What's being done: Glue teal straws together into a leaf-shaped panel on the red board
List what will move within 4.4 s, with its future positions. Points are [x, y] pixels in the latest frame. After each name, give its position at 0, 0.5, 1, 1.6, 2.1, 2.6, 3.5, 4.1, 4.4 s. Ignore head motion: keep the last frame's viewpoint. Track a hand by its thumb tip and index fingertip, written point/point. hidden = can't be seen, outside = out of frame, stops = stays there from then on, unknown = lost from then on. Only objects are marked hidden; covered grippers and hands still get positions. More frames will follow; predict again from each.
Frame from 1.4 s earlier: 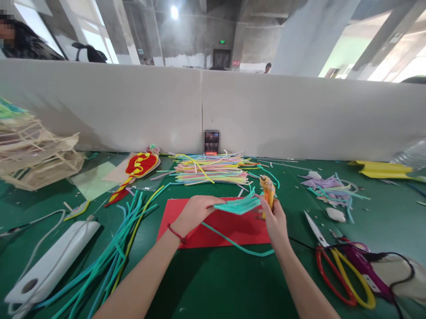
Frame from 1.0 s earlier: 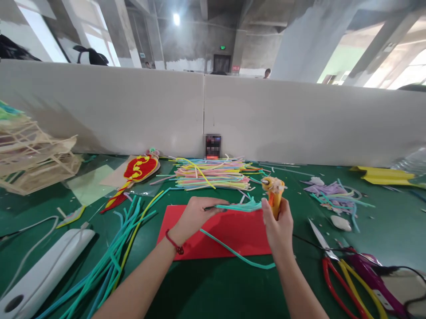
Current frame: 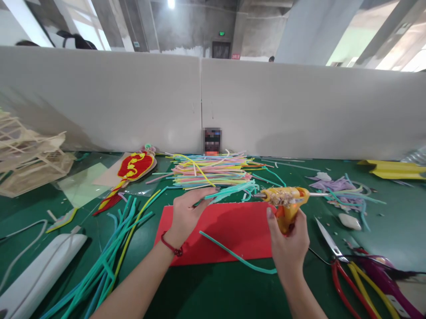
yellow hot glue gun: [285, 199] [275, 201] [273, 202] [276, 200] [279, 198] [281, 197] [271, 204] [272, 203] [274, 201]
left hand: [212, 197]/[219, 192] [219, 202]/[225, 197] [218, 201]/[225, 197] [216, 200]/[222, 195] [216, 198]/[221, 195] [214, 195]/[217, 193] [220, 200]/[225, 198] stops
right hand: [268, 210]/[278, 208] [263, 214]/[272, 211] [263, 215]/[271, 214] [266, 214]/[273, 211] [269, 213]/[276, 210] [272, 211]/[279, 211] [257, 216]/[267, 218] [260, 215]/[270, 218] [262, 215]/[271, 216]

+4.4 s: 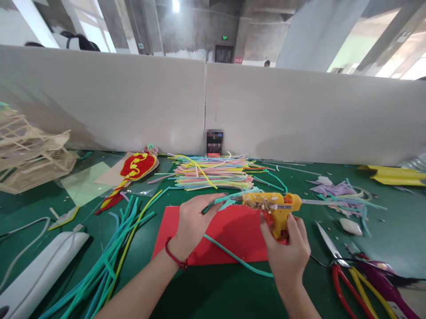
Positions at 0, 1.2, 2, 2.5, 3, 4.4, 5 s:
teal leaf-shaped straw panel: [230, 198] [227, 197] [225, 197] [225, 197] [223, 196] [221, 191] [221, 190]
yellow hot glue gun: [276, 204] [281, 199] [281, 199] [281, 198] [283, 197] [284, 195] [285, 193]
left hand: [221, 200]/[226, 197] [213, 195]/[218, 193] [209, 193]/[213, 191] [207, 193]/[211, 190] [206, 191]/[209, 189] [203, 187]/[204, 188] [201, 187]/[203, 186]
right hand: [263, 217]/[273, 218] [267, 213]/[275, 214] [270, 212]/[273, 216] [271, 211]/[274, 217] [272, 211]/[274, 215] [277, 207]/[276, 211] [278, 207]/[278, 208]

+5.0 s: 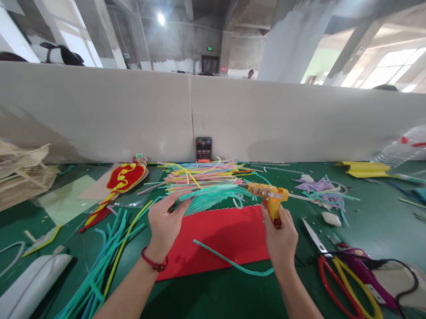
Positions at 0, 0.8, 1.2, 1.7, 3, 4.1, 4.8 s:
teal leaf-shaped straw panel: [210, 196] [210, 197] [203, 197] [204, 204] [228, 220] [222, 232] [220, 230]
yellow hot glue gun: [270, 194] [272, 194] [283, 195] [281, 201] stops
single bent teal straw: [239, 267] [239, 267] [239, 267] [239, 267] [244, 270] [238, 277] [240, 277]
left hand: [191, 194]/[192, 194] [190, 194]/[191, 192] [177, 196]/[178, 192] [176, 208]/[178, 204] [196, 223]/[199, 223] [190, 236]/[199, 237] [196, 249]/[199, 250]
right hand: [264, 208]/[265, 209] [263, 206]/[267, 207] [271, 200]/[275, 207] [250, 209]/[243, 189] [250, 261]/[252, 255] [241, 278]/[241, 283] [242, 278]/[241, 281]

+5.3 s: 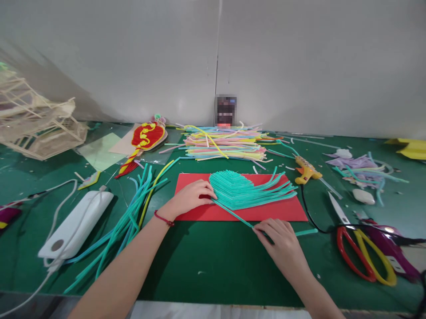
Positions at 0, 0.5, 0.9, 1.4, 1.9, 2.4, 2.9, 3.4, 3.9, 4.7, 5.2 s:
single bent teal straw: [256, 229] [258, 228] [257, 224] [249, 227] [248, 220] [248, 219] [248, 220] [249, 220] [259, 224] [252, 221] [250, 221]
left hand: [215, 201]/[216, 202] [216, 199]/[216, 202] [216, 199]/[216, 202] [215, 200]/[216, 201] [216, 199]/[216, 202] [221, 201]/[220, 203] [213, 202]/[214, 200] [217, 199]/[216, 196] [232, 206]/[233, 204] [231, 206]/[231, 207] [230, 208]/[231, 208]
right hand: [257, 229]/[256, 231] [258, 228]/[256, 231] [259, 223]/[257, 226] [241, 217]/[240, 215] [233, 208]/[232, 209] [233, 207]/[233, 207] [233, 207]/[233, 206] [238, 210]/[239, 208] [278, 210]/[274, 209] [238, 213]/[237, 212] [237, 212]/[236, 212]

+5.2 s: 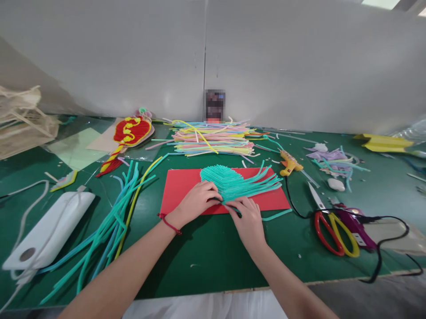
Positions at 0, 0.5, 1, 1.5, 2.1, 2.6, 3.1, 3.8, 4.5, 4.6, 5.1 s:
single bent teal straw: [240, 213] [242, 207] [239, 202] [238, 202] [244, 203] hidden hidden hidden hidden hidden hidden
left hand: [221, 202]/[221, 202] [221, 200]/[221, 203] [220, 200]/[221, 202] [221, 202]/[220, 203] [222, 203]/[221, 200] [235, 203]/[234, 201] [235, 201]/[234, 201] [241, 201]/[240, 201] [235, 192]/[234, 195] [235, 192]/[234, 194] [237, 197]/[235, 196]
right hand: [227, 205]/[226, 205] [230, 204]/[225, 205] [230, 203]/[224, 206] [233, 206]/[229, 205] [250, 205]/[248, 197] [247, 200]/[245, 196] [250, 200]/[246, 196] [252, 197]/[249, 198] [251, 200]/[248, 200] [248, 202]/[245, 203] [248, 204]/[243, 204]

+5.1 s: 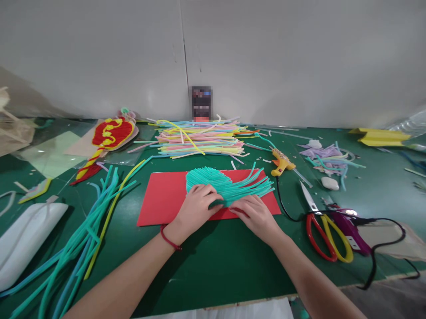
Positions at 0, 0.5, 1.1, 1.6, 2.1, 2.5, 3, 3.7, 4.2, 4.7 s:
left hand: [223, 203]/[222, 202] [222, 205]/[221, 202] [230, 206]/[231, 196] [222, 216]/[221, 223] [138, 176]/[141, 188] [176, 190]/[182, 187] [230, 203]/[231, 203] stops
right hand: [234, 210]/[230, 210] [235, 208]/[225, 205] [245, 198]/[257, 190] [229, 218]/[236, 204] [265, 196]/[262, 204] [246, 204]/[244, 201] [239, 201]/[236, 202] [248, 198]/[248, 200] [251, 197]/[256, 199] [254, 196]/[256, 199]

